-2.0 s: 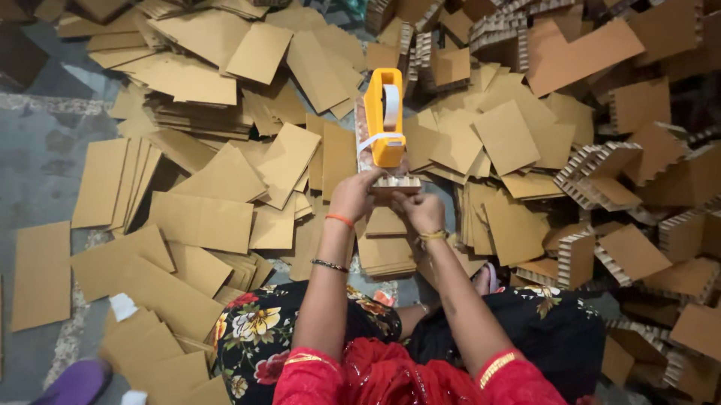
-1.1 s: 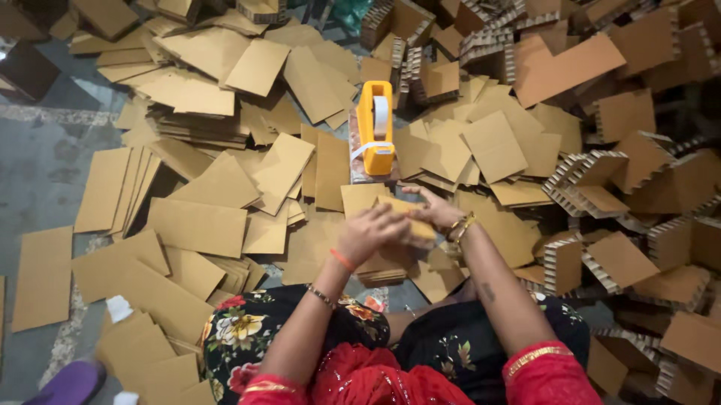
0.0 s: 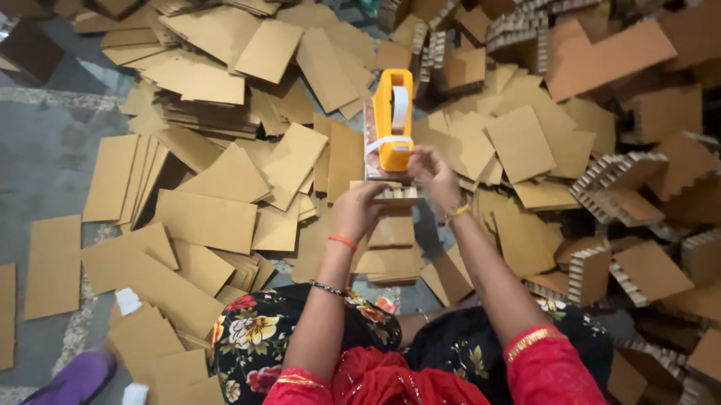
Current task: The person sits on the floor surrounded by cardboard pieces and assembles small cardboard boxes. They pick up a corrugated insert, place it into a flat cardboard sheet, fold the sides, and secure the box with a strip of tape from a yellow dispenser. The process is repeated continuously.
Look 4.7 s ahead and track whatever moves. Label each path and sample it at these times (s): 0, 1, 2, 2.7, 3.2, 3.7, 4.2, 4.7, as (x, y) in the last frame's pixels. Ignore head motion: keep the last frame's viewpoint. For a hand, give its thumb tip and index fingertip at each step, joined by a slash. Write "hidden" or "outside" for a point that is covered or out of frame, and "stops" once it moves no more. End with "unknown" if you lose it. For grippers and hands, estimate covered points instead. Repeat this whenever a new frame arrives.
honeycomb cardboard corner piece with tan cover: (393, 205) (399, 205) (399, 204) (403, 191) (407, 193) (406, 190) (436, 208) (356, 150)
left hand: (386, 201)/(386, 183) (389, 203)/(396, 184) (391, 203)/(405, 178) (386, 197)/(386, 177) (387, 194)/(388, 174) (389, 193)/(395, 178) (425, 218)/(434, 211) (368, 190)/(355, 192)
right hand: (411, 165)/(413, 155) (411, 169)/(403, 169) (405, 215)/(405, 186) (407, 131)/(409, 137) (409, 204)/(426, 205) (405, 152)/(405, 160) (445, 196)/(439, 187) (426, 153)/(413, 141)

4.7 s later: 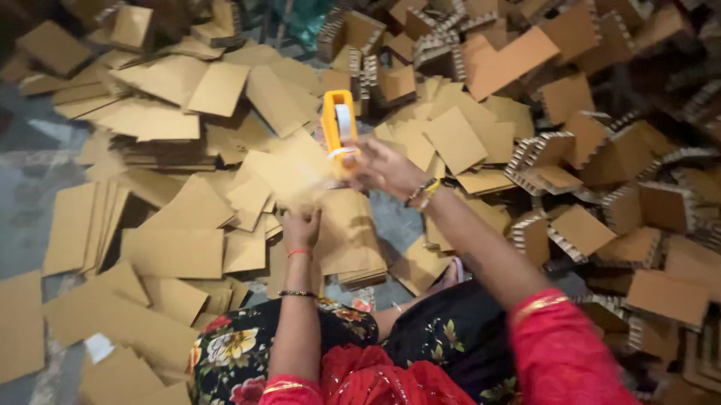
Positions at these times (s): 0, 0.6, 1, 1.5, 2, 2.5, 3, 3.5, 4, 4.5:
brown honeycomb cardboard insert: (393, 83) (393, 83) (389, 75) (349, 239) (352, 242) (350, 228) (353, 229) (347, 249) (352, 225) (350, 217)
flat tan cardboard sheet: (455, 139) (455, 139) (455, 139) (455, 139) (455, 139) (445, 140) (423, 150) (354, 238) (348, 248) (344, 244)
long tan cardboard sheet: (349, 233) (349, 233) (349, 233) (329, 209) (347, 213) hidden hidden hidden hidden hidden
left hand: (321, 210)/(310, 214) (331, 229)/(311, 203) (330, 228)/(314, 204) (322, 227)/(313, 210) (340, 241)/(336, 223) (330, 237)/(338, 211) (332, 236)/(341, 212) (338, 232)/(343, 212) (335, 242)/(346, 213) (347, 230)/(341, 212)
right hand: (362, 163)/(349, 155) (401, 132)/(401, 119) (393, 97)/(405, 82) (378, 234)/(369, 217) (369, 238)/(365, 220) (445, 163)/(464, 139) (424, 171)/(426, 166) (361, 243)/(375, 209) (355, 239)/(369, 221) (351, 238)/(359, 222)

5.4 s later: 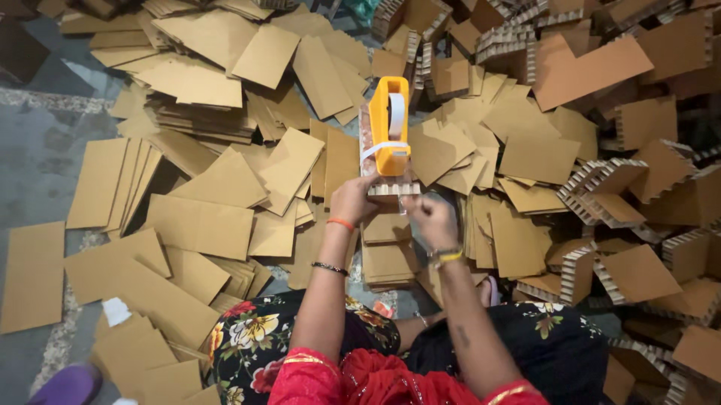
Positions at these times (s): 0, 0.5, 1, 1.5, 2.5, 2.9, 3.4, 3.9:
brown honeycomb cardboard insert: (393, 194) (394, 194) (406, 210) (370, 172) (391, 203) (395, 197) (396, 201) (417, 218)
flat tan cardboard sheet: (386, 218) (387, 219) (394, 228) (385, 180) (388, 227) (384, 225) (390, 226) hidden
left hand: (378, 206)/(381, 175) (378, 205)/(387, 182) (383, 208)/(396, 196) (362, 187)/(341, 175) (378, 207)/(380, 189) (384, 206)/(386, 186) (381, 206)/(389, 190) (404, 229)/(420, 221)
right hand: (407, 203)/(413, 219) (394, 197)/(401, 172) (408, 194)/(407, 194) (402, 201)/(402, 175) (399, 138)/(405, 144) (399, 210)/(406, 226) (395, 160)/(395, 169) (422, 195)/(416, 184)

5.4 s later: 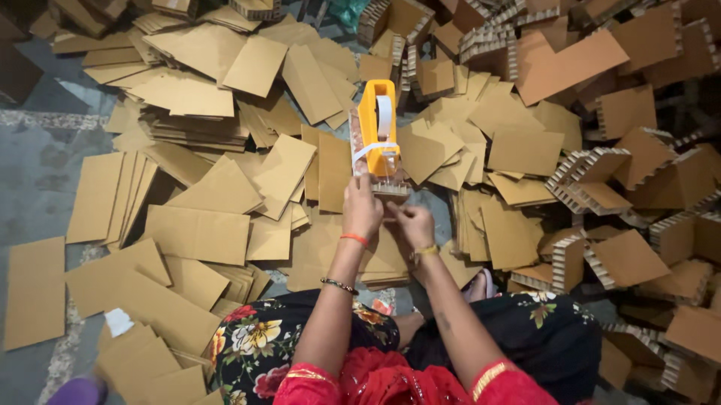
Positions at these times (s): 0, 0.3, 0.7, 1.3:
brown honeycomb cardboard insert: (389, 194) (390, 193) (390, 196) (432, 217)
left hand: (372, 199)/(370, 176) (373, 201)/(374, 180) (373, 200)/(374, 176) (410, 228)/(417, 205)
right hand: (389, 205)/(393, 214) (382, 208)/(394, 186) (384, 174)/(386, 179) (442, 196)/(434, 194)

